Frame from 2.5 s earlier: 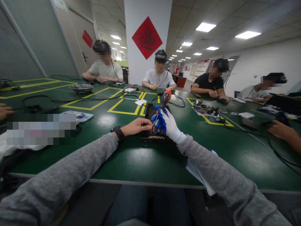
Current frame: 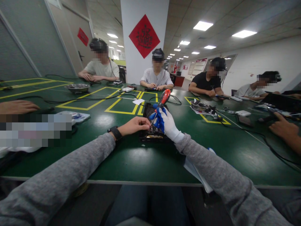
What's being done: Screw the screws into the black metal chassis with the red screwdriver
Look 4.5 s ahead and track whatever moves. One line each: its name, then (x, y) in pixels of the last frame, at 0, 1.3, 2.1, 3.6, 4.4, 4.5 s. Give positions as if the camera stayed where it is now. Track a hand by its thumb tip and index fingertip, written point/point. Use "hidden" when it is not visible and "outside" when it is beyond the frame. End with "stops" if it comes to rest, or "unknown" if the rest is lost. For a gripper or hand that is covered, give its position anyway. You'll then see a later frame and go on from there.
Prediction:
red and black screwdriver: (161, 105) (160, 105) (161, 106) (160, 106) (174, 103) (173, 104)
left hand: (151, 128)/(151, 128) (150, 131)/(150, 130) (151, 132)/(152, 129) (151, 132)/(152, 131) (143, 119)/(145, 119) (146, 120)/(148, 119)
right hand: (159, 108)/(156, 108) (159, 109)/(155, 106) (159, 109)/(156, 106) (160, 108)/(156, 106) (175, 104)/(172, 101) (174, 105)/(171, 102)

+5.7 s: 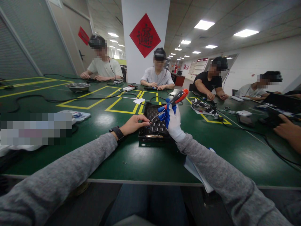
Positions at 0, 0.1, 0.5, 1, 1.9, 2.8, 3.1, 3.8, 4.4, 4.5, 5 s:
red and black screwdriver: (170, 104) (169, 104) (168, 104) (167, 105) (163, 107) stops
left hand: (150, 124)/(149, 124) (150, 125)/(150, 125) (151, 127)/(149, 127) (146, 115)/(150, 123) (144, 116)/(147, 132) (145, 117)/(147, 133) (145, 117)/(147, 133) (152, 126)/(152, 127) stops
right hand: (170, 105)/(168, 101) (169, 106)/(166, 102) (164, 106)/(163, 107) (164, 106)/(162, 108) (159, 110)/(157, 110) (160, 110)/(157, 110) (161, 108)/(159, 109) (161, 107)/(158, 107) stops

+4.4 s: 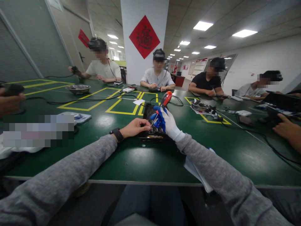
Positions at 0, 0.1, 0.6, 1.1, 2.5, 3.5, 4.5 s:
red and black screwdriver: (162, 107) (161, 107) (162, 106) (162, 106) (173, 107) (172, 106) (168, 107)
left hand: (152, 128)/(150, 130) (151, 128)/(151, 130) (151, 128)/(151, 129) (152, 129)/(151, 129) (146, 121)/(142, 124) (145, 116)/(135, 122) (149, 124)/(149, 121)
right hand: (161, 108)/(156, 108) (160, 108)/(156, 108) (159, 108)/(156, 108) (161, 108)/(156, 108) (166, 108)/(167, 108) (167, 108)/(168, 109) (167, 107)/(164, 105)

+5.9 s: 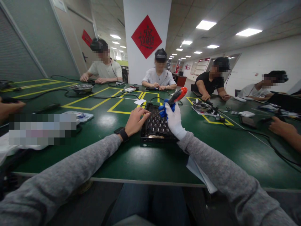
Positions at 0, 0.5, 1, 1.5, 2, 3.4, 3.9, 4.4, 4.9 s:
red and black screwdriver: (169, 102) (177, 109) (174, 109) (176, 110) (177, 109) (174, 107) (173, 106) (172, 106) (171, 105)
left hand: (149, 114)/(151, 114) (157, 116)/(159, 128) (156, 117)/(159, 131) (156, 117)/(159, 131) (156, 117)/(160, 130) (163, 129)/(161, 129) stops
right hand: (168, 103)/(166, 101) (177, 107)/(174, 109) (174, 109)/(171, 110) (175, 109)/(172, 109) (175, 109)/(172, 110) (171, 109)/(169, 108) (170, 109)/(167, 109) stops

